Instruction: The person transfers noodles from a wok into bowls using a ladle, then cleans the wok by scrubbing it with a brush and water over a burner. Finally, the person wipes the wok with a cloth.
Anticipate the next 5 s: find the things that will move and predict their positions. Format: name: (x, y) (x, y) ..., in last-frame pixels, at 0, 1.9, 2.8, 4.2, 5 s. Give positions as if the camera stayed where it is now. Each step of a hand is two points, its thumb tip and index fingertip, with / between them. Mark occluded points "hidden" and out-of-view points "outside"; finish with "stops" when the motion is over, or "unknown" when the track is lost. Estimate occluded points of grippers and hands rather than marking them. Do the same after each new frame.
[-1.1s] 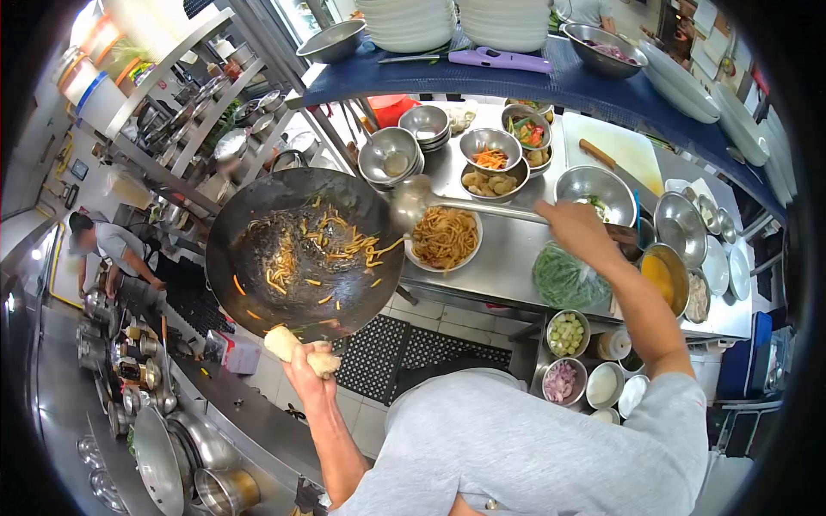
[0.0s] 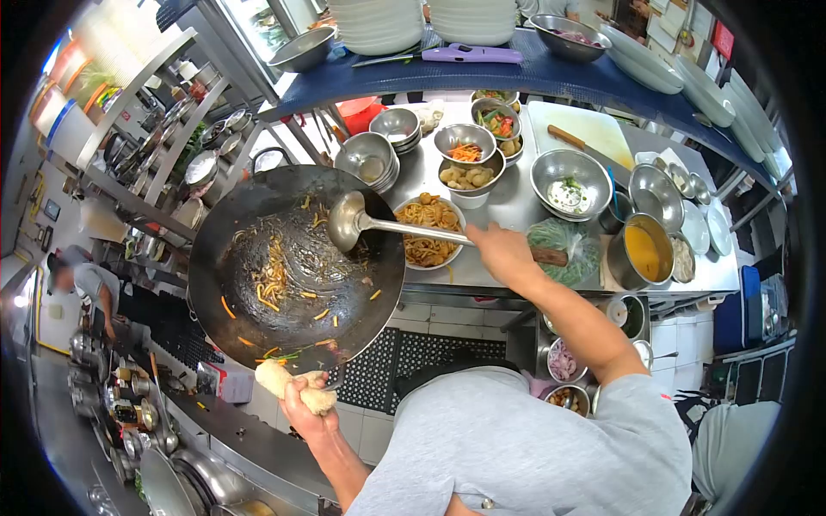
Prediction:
black wok: (297, 268) outside hidden outside outside
long-handled steel ladle: (419, 232) outside hidden hidden outside
beige cloth: (293, 384) outside (340, 405) hidden outside
left hand: (297, 378)/(289, 368) outside (342, 400)/(348, 400) (365, 481)/(366, 473) outside
right hand: (490, 241)/(481, 233) outside (447, 292)/(446, 274) outside outside

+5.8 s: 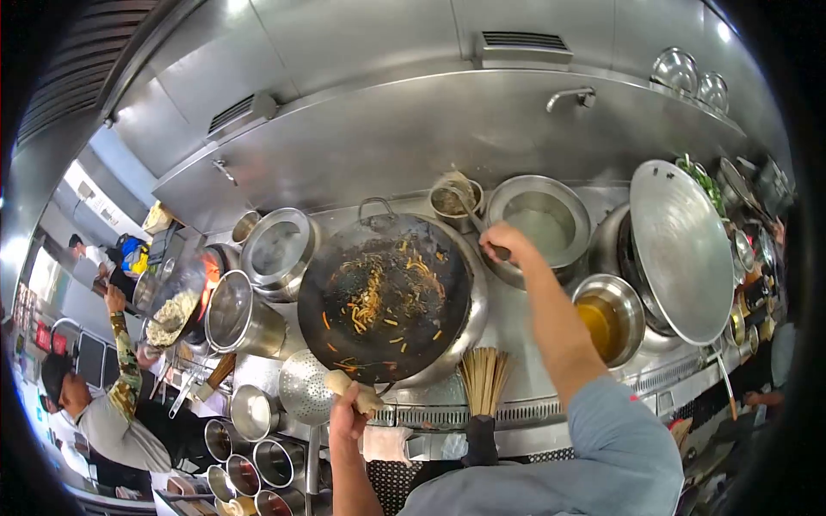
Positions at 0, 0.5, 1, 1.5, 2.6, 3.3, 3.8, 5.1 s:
long-handled steel ladle: (474, 218) (554, 267) (394, 383) (528, 287) (307, 378) (322, 405) (328, 387) (319, 408)
beige cloth: (352, 391) (352, 394) (343, 462) (342, 417) (357, 404) (313, 433) (322, 418) (321, 467)
bamboo wok brush: (483, 400) (483, 400) (483, 400) (483, 400) (483, 400) (483, 400) (485, 397) (398, 330)
left hand: (352, 386)/(358, 384) (348, 388)/(356, 384) (328, 459)/(355, 448) (321, 406)/(349, 403) (368, 425)/(397, 401) (295, 425)/(334, 415) (305, 411)/(344, 408) (332, 483)/(320, 452)
right hand: (487, 241)/(488, 239) (579, 269)/(572, 273) (501, 413)/(467, 393) (548, 348)/(562, 312) (427, 436)/(402, 426) (389, 327)/(393, 326) (470, 441)/(499, 414) (439, 358)/(442, 344)

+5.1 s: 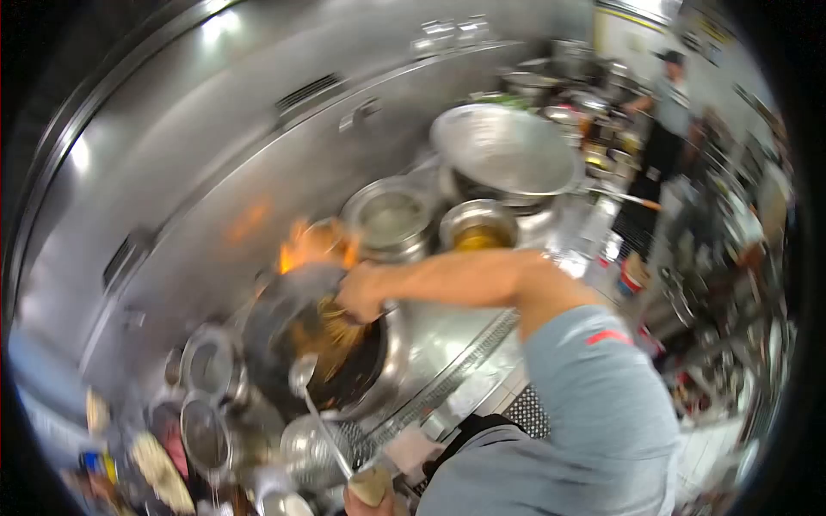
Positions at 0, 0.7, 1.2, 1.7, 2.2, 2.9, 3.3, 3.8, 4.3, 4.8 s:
long-handled steel ladle: (323, 426) (316, 468) (312, 467) (314, 473) (318, 477) outside (329, 497) (309, 463) stops
beige cloth: (370, 485) (374, 480) (365, 494) (380, 515) outside outside outside (365, 499) (376, 502) (382, 504)
bamboo wok brush: (336, 329) (254, 399) (232, 406) (222, 429) (238, 430) (316, 494) (268, 482) (267, 372) (250, 363) (236, 361)
left hand: (391, 488)/(359, 475) (384, 478)/(360, 484) (375, 495)/(362, 486) outside/(381, 498) outside/(376, 504) outside outside (349, 506)/(367, 488) (360, 507)/(375, 489) (366, 507)/(379, 492)
right hand: (374, 317)/(370, 309) (353, 373)/(330, 357) (327, 358)/(312, 347) (322, 391)/(300, 371) (338, 369)/(317, 355) (325, 375)/(297, 374) (339, 387)/(315, 364) (349, 362)/(331, 348) (333, 347)/(308, 330) (313, 361)/(290, 341)

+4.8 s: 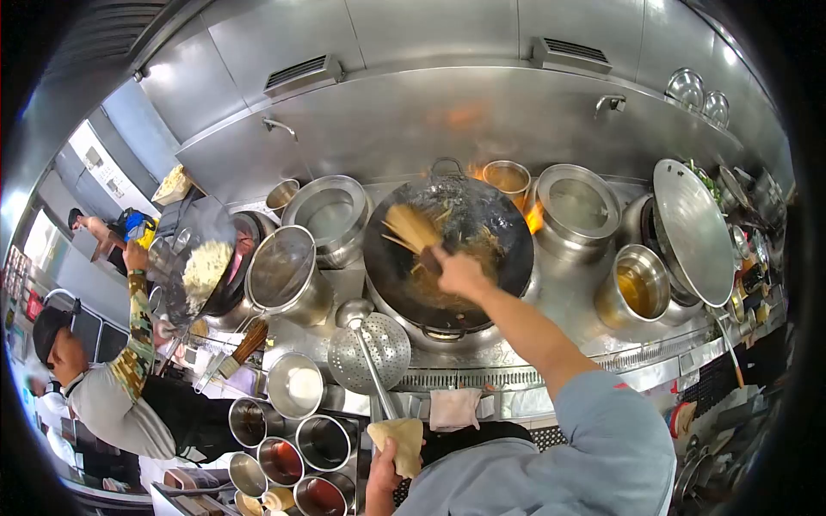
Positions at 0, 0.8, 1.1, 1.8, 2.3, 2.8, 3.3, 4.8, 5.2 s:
beige cloth: (399, 442) (390, 456) (382, 455) (396, 444) (396, 442) (393, 448) (409, 415) (399, 314) (420, 284)
bamboo wok brush: (418, 236) (402, 241) (415, 281) (434, 275) (464, 293) (471, 287) (493, 275) (607, 380) (646, 369)
left hand: (387, 437)/(403, 430) (378, 449)/(389, 440) (370, 451)/(382, 439) (388, 442)/(395, 434) (387, 437)/(396, 429) (385, 446)/(393, 438) (395, 408)/(410, 401) (407, 317)/(393, 303) (430, 293)/(407, 270)
right hand: (446, 278)/(438, 246) (438, 280)/(430, 248) (465, 312)/(444, 282) (484, 306)/(465, 281) (519, 316)/(494, 292) (535, 300)/(506, 277) (545, 288)/(515, 269) (596, 409)/(584, 396) (634, 392)/(619, 381)

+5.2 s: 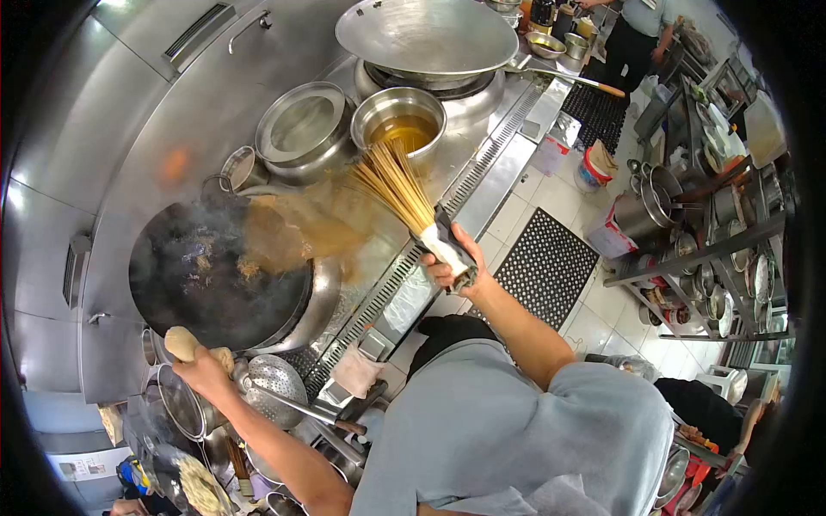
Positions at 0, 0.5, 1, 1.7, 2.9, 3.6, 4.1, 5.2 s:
black wok: (222, 273) (217, 267) (220, 251) (245, 275) stops
long-handled steel ladle: (299, 406) (299, 406) (299, 406) (299, 406) (299, 406) (291, 402) (244, 306) (267, 225)
beige cloth: (192, 348) (184, 338) (218, 351) (278, 368) (314, 330) (301, 487) (312, 438) (302, 382)
bamboo wok brush: (413, 210) (358, 199) (235, 238) (301, 202) (307, 226) (370, 268) stops
left hand: (198, 349)/(182, 346) (188, 343)/(163, 343) (252, 352)/(201, 349) (271, 362)/(263, 365) (325, 327)/(284, 316) (293, 510)/(287, 467) (289, 456)/(302, 426) (290, 390)/(301, 372)
right hand: (457, 224)/(424, 235) (390, 196)/(363, 211) (272, 282)/(268, 247) (326, 201)/(310, 224) (335, 275)/(334, 220) (330, 433)/(337, 417) (305, 360)/(296, 346) (308, 222)/(290, 240)

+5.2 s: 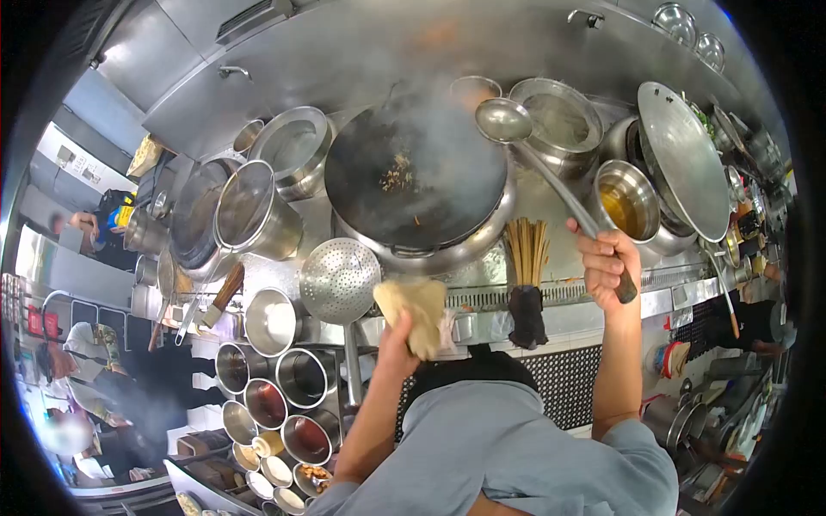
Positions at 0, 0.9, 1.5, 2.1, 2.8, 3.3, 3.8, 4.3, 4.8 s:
long-handled steel ladle: (558, 188) (562, 284) stops
beige cloth: (413, 311) (526, 381) (369, 366) (353, 382) (366, 370) (368, 367) (356, 374) (344, 383) (371, 383)
bamboo wok brush: (525, 277) (526, 271) (463, 187) (400, 155) (395, 165) (386, 168) (368, 173) (400, 142) (383, 196)
perforated steel skimmer: (339, 280) (339, 280) (339, 280) (331, 281) (323, 279) (312, 279) (326, 283) stops
left hand: (404, 310)/(413, 299) (535, 492)/(584, 394) (362, 370)/(364, 349) (364, 382)/(348, 367) (375, 371)/(365, 357) (373, 370)/(362, 356) (356, 374)/(367, 366) (352, 392)/(351, 366) (367, 387)/(381, 370)
right hand: (604, 232)/(576, 225) (512, 324)/(531, 299) (531, 223)/(507, 180) (429, 172)/(423, 160) (427, 194)/(421, 165) (419, 188)/(411, 163) (396, 209)/(397, 177) (407, 177)/(420, 155) (411, 225)/(413, 195)

